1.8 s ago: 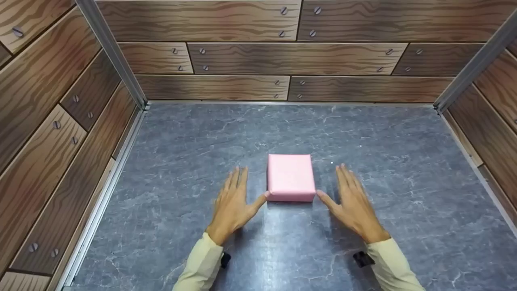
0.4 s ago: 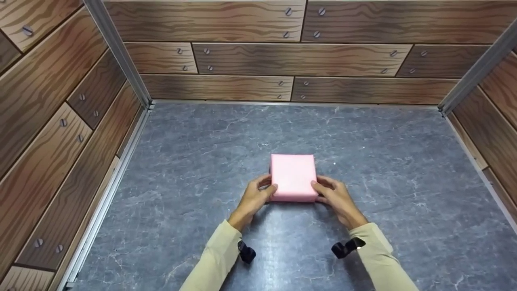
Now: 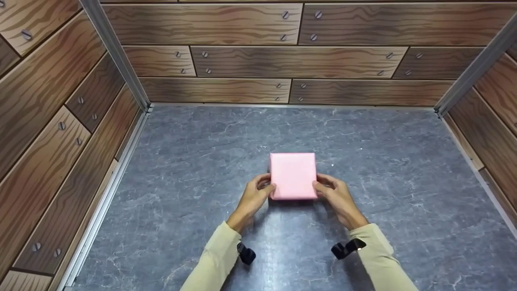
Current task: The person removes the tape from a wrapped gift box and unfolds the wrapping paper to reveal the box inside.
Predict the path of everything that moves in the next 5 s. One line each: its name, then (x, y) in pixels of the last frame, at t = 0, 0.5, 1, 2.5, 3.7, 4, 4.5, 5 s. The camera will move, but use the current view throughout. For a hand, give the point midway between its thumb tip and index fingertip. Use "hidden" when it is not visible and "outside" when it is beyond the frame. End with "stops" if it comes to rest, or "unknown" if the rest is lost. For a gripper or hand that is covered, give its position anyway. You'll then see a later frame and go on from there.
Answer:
gift box wrapped in pink paper: (293, 175) (290, 172) (290, 172) (289, 185) stops
left hand: (281, 183) (276, 173) (272, 170) (279, 187) (296, 186) (303, 188) stops

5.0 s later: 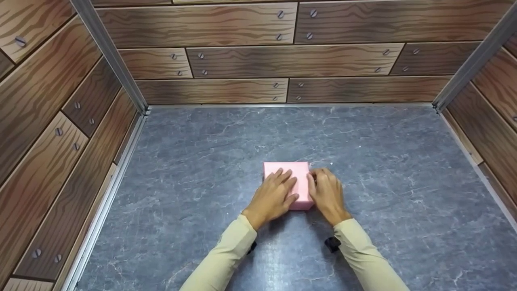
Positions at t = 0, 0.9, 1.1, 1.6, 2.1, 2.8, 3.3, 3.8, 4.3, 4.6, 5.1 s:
right hand: (315, 178) (321, 179) (322, 179) (327, 179) (329, 178) (310, 201) (314, 198) (312, 193) (310, 192) stops

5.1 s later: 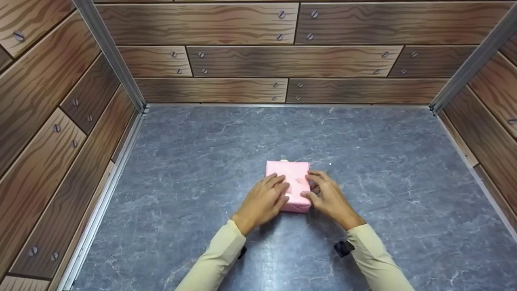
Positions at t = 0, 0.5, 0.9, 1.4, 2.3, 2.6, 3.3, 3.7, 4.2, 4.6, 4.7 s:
right hand: (310, 188) (310, 186) (304, 182) (305, 181) (316, 178) (320, 178) (326, 179) (328, 180) (329, 181) stops

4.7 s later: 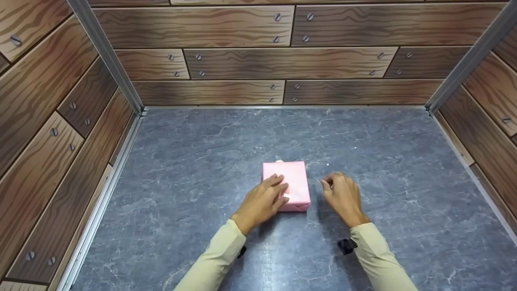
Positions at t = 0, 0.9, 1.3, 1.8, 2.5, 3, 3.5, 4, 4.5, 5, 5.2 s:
right hand: (329, 185) (328, 186) (314, 193) (306, 201) (307, 192) (307, 187) (308, 183) stops

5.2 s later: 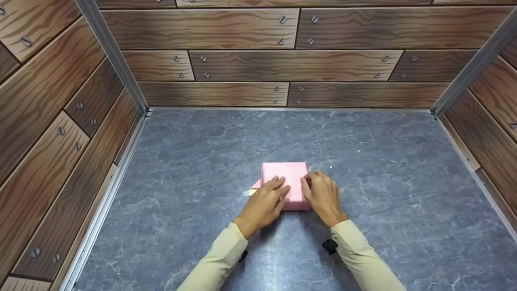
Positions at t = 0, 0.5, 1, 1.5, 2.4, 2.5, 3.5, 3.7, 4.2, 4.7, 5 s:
right hand: (310, 182) (315, 180) (322, 180) (324, 181) (333, 181) (334, 181) (319, 197) (317, 199) (318, 200) (319, 204) (320, 206)

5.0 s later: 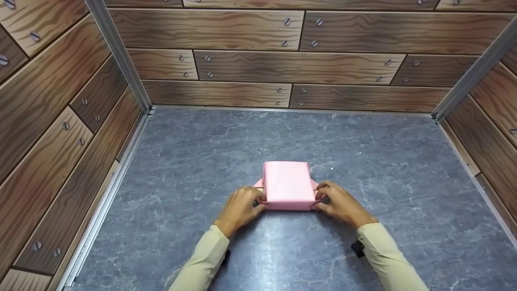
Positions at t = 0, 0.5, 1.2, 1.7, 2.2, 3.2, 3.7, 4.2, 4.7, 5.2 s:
gift box wrapped in pink paper: (288, 185) (288, 177) stops
left hand: (273, 206) (274, 197) (274, 194) (274, 197) (275, 194) (276, 192) (275, 194) (274, 191) (273, 191) (272, 195)
right hand: (320, 207) (320, 200) (319, 195) (320, 197) (318, 198) (316, 198) (315, 197) (317, 197) (318, 198) (320, 201)

